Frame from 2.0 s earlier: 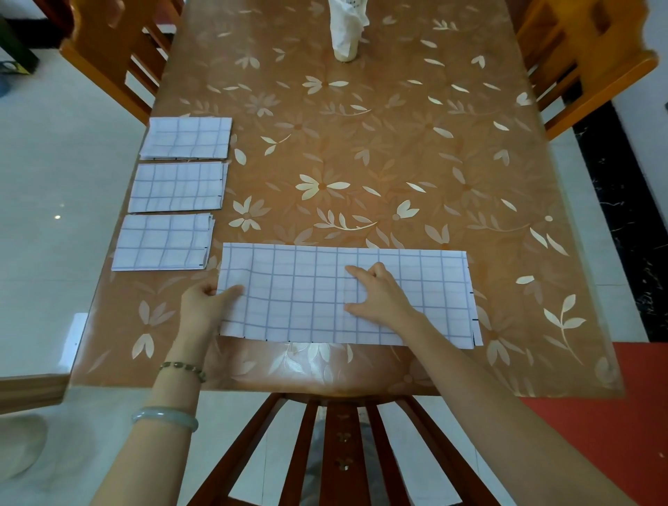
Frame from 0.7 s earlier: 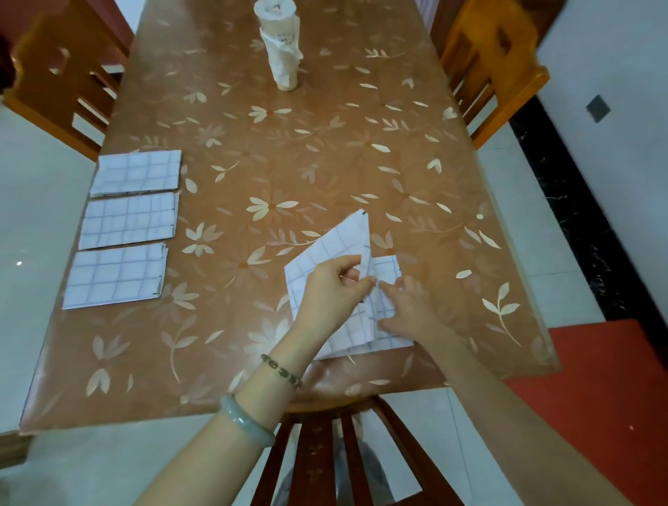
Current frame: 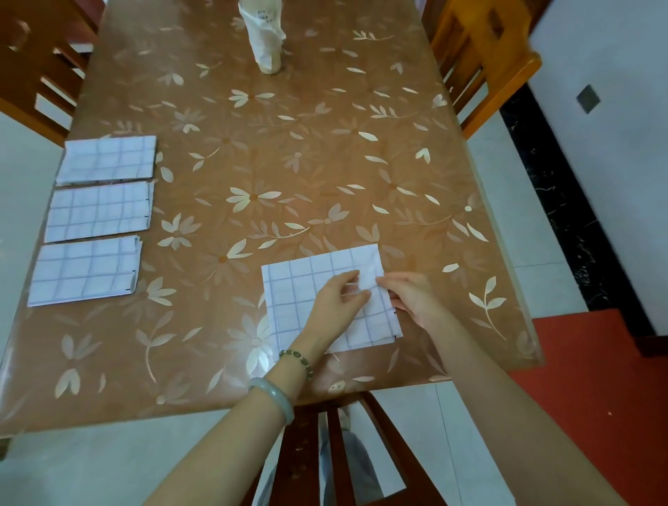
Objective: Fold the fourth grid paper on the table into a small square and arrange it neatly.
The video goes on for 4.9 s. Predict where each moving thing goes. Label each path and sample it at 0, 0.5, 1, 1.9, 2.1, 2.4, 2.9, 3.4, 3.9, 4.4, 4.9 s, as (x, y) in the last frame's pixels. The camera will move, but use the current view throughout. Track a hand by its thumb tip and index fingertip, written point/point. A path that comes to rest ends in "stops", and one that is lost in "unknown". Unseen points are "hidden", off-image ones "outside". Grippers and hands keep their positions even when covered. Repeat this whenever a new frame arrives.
white grid-patterned paper: (330, 300) (333, 302) (330, 303) (330, 303) (329, 303) (329, 303) (329, 302) (330, 303) (329, 303) (329, 303) (295, 308)
left hand: (367, 290)/(357, 271) (311, 298)/(286, 265) (312, 299)/(286, 273) (306, 292)/(275, 267) (286, 296)/(248, 276) (327, 326)/(299, 295) (333, 357)/(311, 314) (281, 375)/(250, 343) (293, 307)/(262, 279) (286, 316)/(288, 293) (248, 321)/(245, 294)
right hand: (377, 281)/(375, 283) (384, 290)/(381, 278) (325, 287)/(322, 268) (347, 281)/(348, 257) (346, 282)/(348, 257) (347, 282)/(348, 258) (346, 283)/(348, 259) (345, 282)/(348, 259) (344, 279)/(349, 262) (344, 283)/(347, 259) (305, 303)/(306, 278)

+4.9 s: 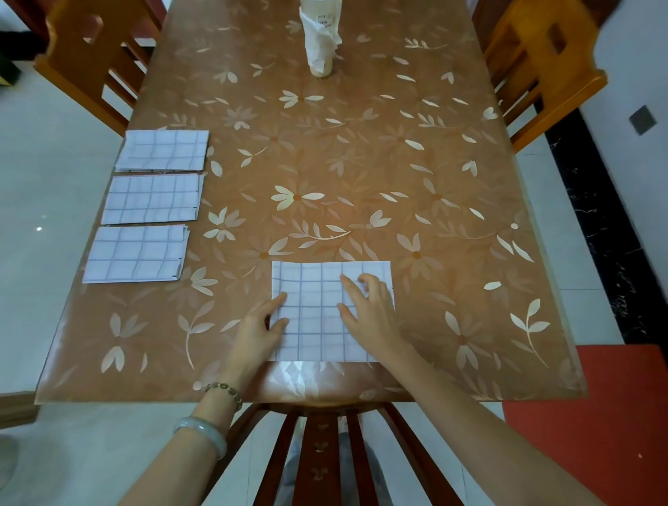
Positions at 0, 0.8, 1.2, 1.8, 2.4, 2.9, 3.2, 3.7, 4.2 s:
white grid-patterned paper: (332, 311) (334, 310) (350, 310) (364, 308) stops
left hand: (285, 318)/(284, 292) (295, 339)/(287, 280) (342, 337)/(331, 272) (401, 330)/(388, 281) (357, 296)/(345, 274) (360, 305)/(340, 279) (351, 338)/(340, 306) (352, 357)/(333, 318) (354, 293)/(338, 264)
right hand: (341, 307)/(344, 282) (334, 345)/(333, 274) (337, 338)/(334, 270) (402, 294)/(388, 290) (401, 277)/(392, 263) (367, 297)/(374, 272) (378, 330)/(387, 298) (384, 349)/(388, 317) (399, 332)/(396, 307)

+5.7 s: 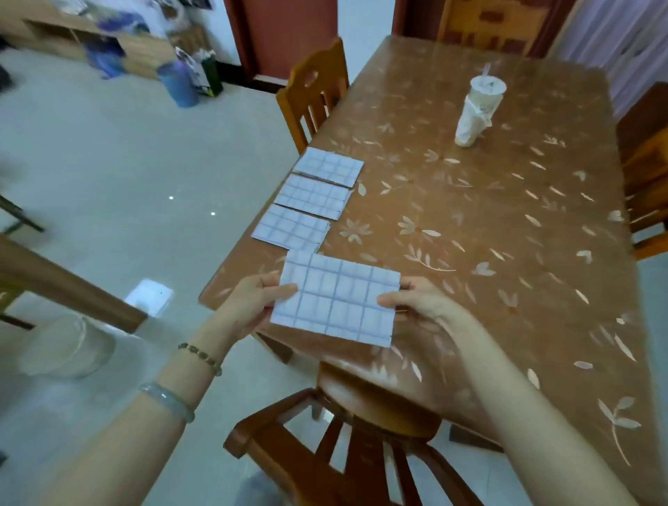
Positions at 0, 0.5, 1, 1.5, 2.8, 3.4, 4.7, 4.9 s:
white grid-patterned paper: (336, 298) (157, 280) (152, 236) (211, 189) (269, 280) (262, 270) (269, 279) (269, 280)
left hand: (296, 290)/(301, 289) (105, 282)/(116, 282) (105, 234)/(114, 236) (175, 184)/(179, 184) (241, 266)/(231, 263) (245, 226)/(253, 226) (238, 257)/(271, 261) (237, 257)/(271, 260)
right hand: (375, 307)/(372, 292) (192, 277)/(192, 268) (177, 230)/(183, 224) (233, 180)/(238, 179) (293, 294)/(302, 289) (281, 286)/(294, 287) (227, 282)/(230, 293) (230, 286)/(237, 288)

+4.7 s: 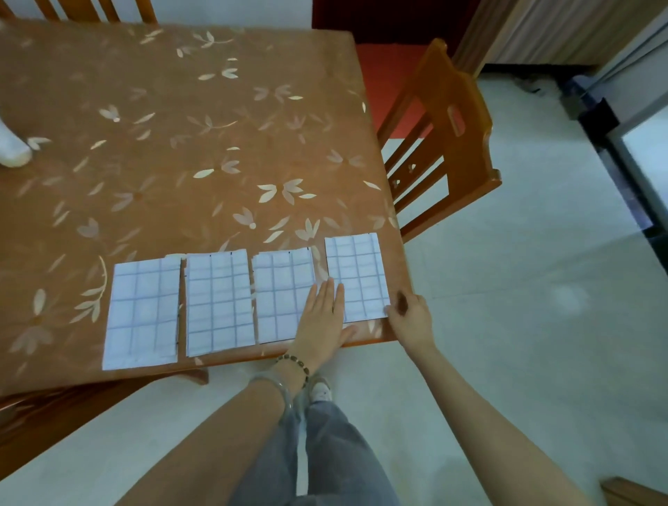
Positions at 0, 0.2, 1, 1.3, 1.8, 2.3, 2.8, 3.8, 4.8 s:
left hand: (357, 322)/(341, 281) (356, 323)/(338, 283) (298, 325)/(266, 299) (291, 336)/(263, 311) (245, 325)/(220, 299) (221, 335)/(204, 313) (147, 336)/(133, 316) (230, 358)/(221, 329) (231, 352)/(219, 326)
right hand: (390, 308)/(395, 301) (390, 303)/(384, 299) (318, 323)/(319, 301) (305, 328)/(304, 297) (275, 333)/(274, 304) (248, 340)/(248, 313) (193, 356)/(186, 320) (303, 339)/(307, 309) (302, 336)/(313, 315)

